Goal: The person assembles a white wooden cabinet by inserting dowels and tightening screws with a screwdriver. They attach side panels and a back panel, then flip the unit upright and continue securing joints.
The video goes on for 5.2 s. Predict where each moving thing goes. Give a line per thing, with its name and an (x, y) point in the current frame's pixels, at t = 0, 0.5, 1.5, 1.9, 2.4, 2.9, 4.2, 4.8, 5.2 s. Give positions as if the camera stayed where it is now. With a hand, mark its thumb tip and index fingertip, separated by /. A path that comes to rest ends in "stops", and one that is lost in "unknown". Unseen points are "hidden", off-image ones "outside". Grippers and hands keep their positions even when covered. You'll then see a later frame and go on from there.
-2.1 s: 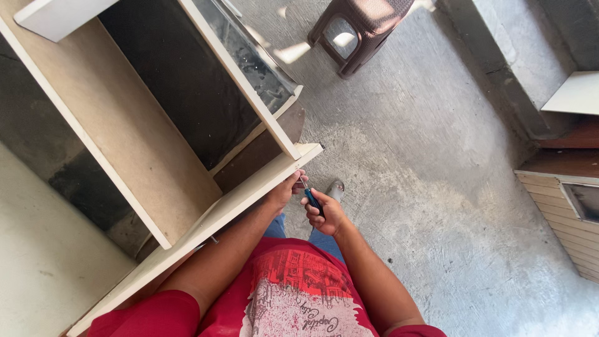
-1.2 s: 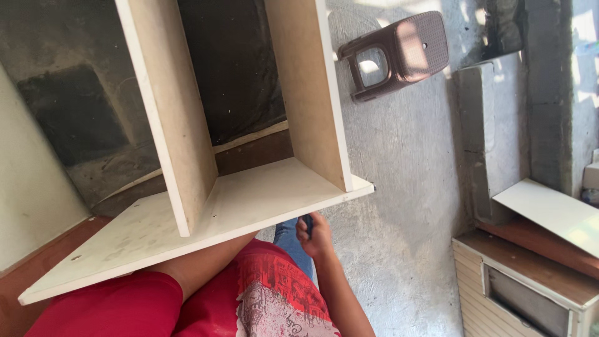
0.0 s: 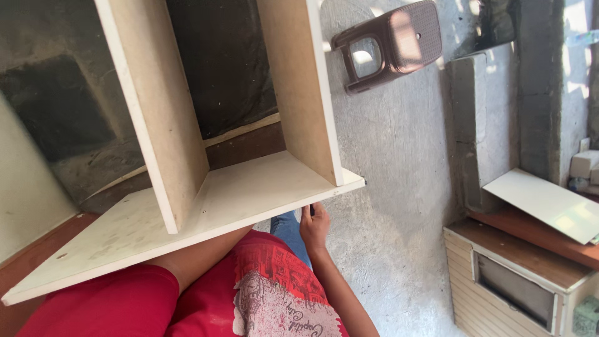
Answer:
blue-handled screwdriver: (312, 209) (302, 208) (293, 205) (290, 208) (259, 250) (151, 294) (135, 266) (144, 266) (136, 266)
left hand: (264, 186)/(271, 189) (287, 182)/(293, 187) (291, 180)/(295, 185) (287, 190)/(292, 190) (251, 250)/(259, 241) (163, 300)/(179, 287) (164, 243)/(126, 229) (176, 234)/(137, 224) (172, 231)/(134, 226)
right hand: (304, 201)/(304, 203) (298, 207)/(300, 209) (298, 199)/(287, 210) (285, 213)/(286, 223) (262, 269)/(268, 257) (274, 268)/(273, 251) (182, 206)/(175, 208) (183, 206)/(185, 208) (187, 210)/(195, 206)

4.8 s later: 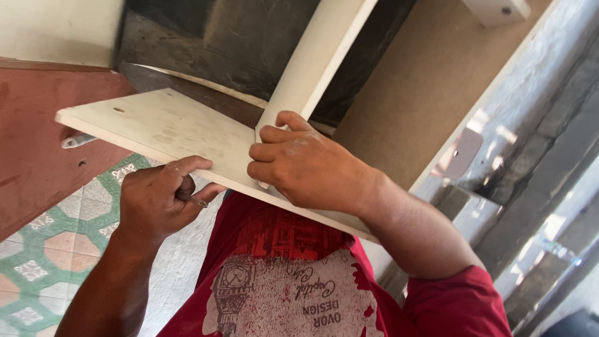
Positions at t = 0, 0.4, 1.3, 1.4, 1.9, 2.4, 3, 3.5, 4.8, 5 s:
blue-handled screwdriver: (185, 197) (177, 191) (178, 199) (169, 220) (208, 216) (218, 219) (217, 225) (224, 209) (230, 226) (233, 231)
left hand: (225, 187)/(204, 158) (222, 181)/(196, 156) (216, 194)/(179, 161) (183, 217)/(180, 197) (204, 225)/(224, 211) (213, 227)/(230, 214) (219, 218)/(242, 214) (219, 208)/(237, 211) (225, 210)/(239, 203) (230, 218)/(246, 214)
right hand: (265, 176)/(263, 178) (266, 181)/(271, 182) (259, 209)/(260, 184) (255, 215)/(258, 190) (248, 209)/(250, 184) (244, 207)/(246, 181) (241, 208)/(243, 181) (237, 208)/(240, 180) (238, 213)/(240, 184) (239, 224)/(241, 194)

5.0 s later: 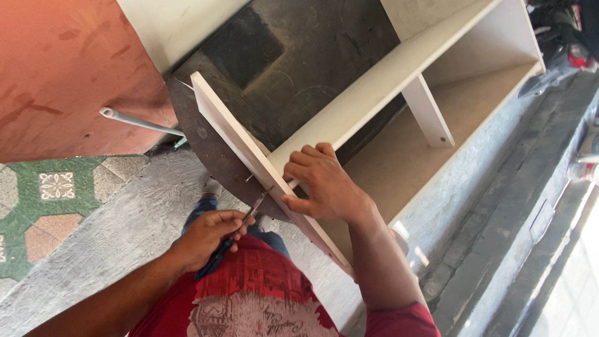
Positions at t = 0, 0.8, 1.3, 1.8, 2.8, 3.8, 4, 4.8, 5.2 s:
blue-handled screwdriver: (234, 234) (236, 259) (216, 232) (208, 219) (213, 218) (213, 216) (216, 218) (210, 230) (208, 229)
long metal screw: (270, 190) (264, 188) (264, 188) (264, 188) (258, 195) (257, 195) (257, 192) (265, 185) (274, 170)
left hand: (238, 220)/(252, 223) (231, 243)/(253, 247) (211, 238)/(213, 248) (206, 225)/(208, 225) (213, 225)/(212, 218) (218, 226)/(211, 219) (224, 222)/(212, 216) (210, 239)/(207, 235) (207, 239)/(202, 231)
right hand: (286, 202)/(293, 183) (283, 206)/(288, 186) (284, 201)/(291, 182) (280, 188)/(289, 174) (277, 188)/(287, 173) (276, 189)/(286, 174) (274, 190)/(284, 174) (308, 175)/(290, 165) (313, 175)/(293, 164)

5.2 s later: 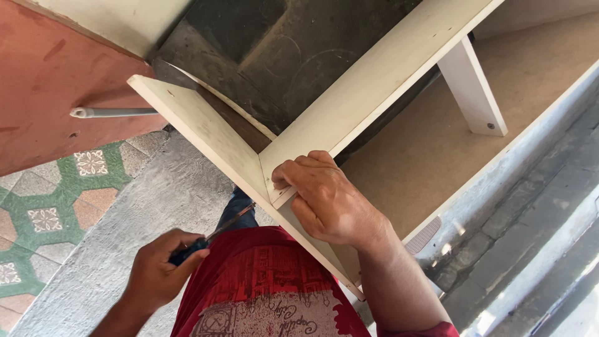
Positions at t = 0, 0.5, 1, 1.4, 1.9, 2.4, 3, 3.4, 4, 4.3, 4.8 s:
blue-handled screwdriver: (204, 242) (208, 247) (203, 242) (211, 243) (208, 244) (208, 235) (213, 228) (206, 237) (188, 238) (188, 222) (196, 206)
long metal screw: (254, 204) (256, 204) (252, 197) (256, 200) (249, 199) (246, 174) stops
left hand: (203, 254)/(199, 243) (203, 256)/(206, 262) (203, 255)/(198, 241) (205, 245)/(213, 259) (199, 239)/(217, 257) (212, 225)/(219, 237) (211, 216)/(220, 227) (183, 229)/(190, 223) (257, 139)/(262, 136) (262, 136)/(272, 122) (155, 223)/(176, 226)
right hand: (307, 198)/(282, 185) (311, 197)/(287, 178) (315, 194)/(287, 177) (317, 191)/(288, 175) (359, 203)/(335, 200) (320, 319)/(319, 309) (221, 285)/(231, 271) (189, 239)/(190, 244) (174, 238)/(181, 251) (182, 226)/(173, 232) (197, 208)/(185, 209)

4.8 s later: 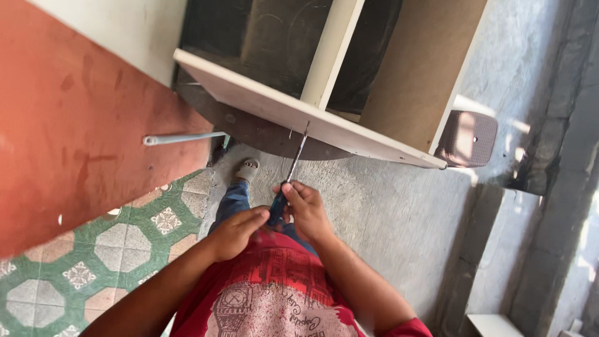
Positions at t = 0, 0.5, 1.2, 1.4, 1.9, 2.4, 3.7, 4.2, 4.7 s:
left hand: (264, 209)/(279, 209) (282, 224)/(272, 216) (276, 227)/(278, 228) (278, 225)/(269, 234) (283, 228)/(278, 237) (280, 224)/(278, 236) (286, 230)/(273, 235) (279, 223)/(271, 233) (277, 221)/(273, 230)
right hand: (287, 187)/(278, 194) (271, 182)/(277, 191) (284, 154)/(275, 174) (286, 164)/(274, 175) (285, 163)/(273, 177) (280, 162)/(273, 178) (286, 161)/(281, 177) (285, 164)/(279, 178) (283, 163)/(278, 181)

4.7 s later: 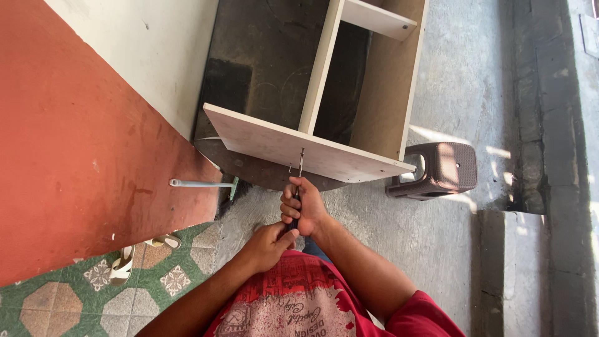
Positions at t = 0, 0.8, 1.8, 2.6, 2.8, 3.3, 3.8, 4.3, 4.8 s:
right hand: (292, 178)/(290, 194) (296, 193)/(287, 192) (297, 189)/(290, 194) (294, 180)/(291, 194) (293, 185)/(285, 193) (290, 181)/(283, 189) (289, 176)/(281, 186) stops

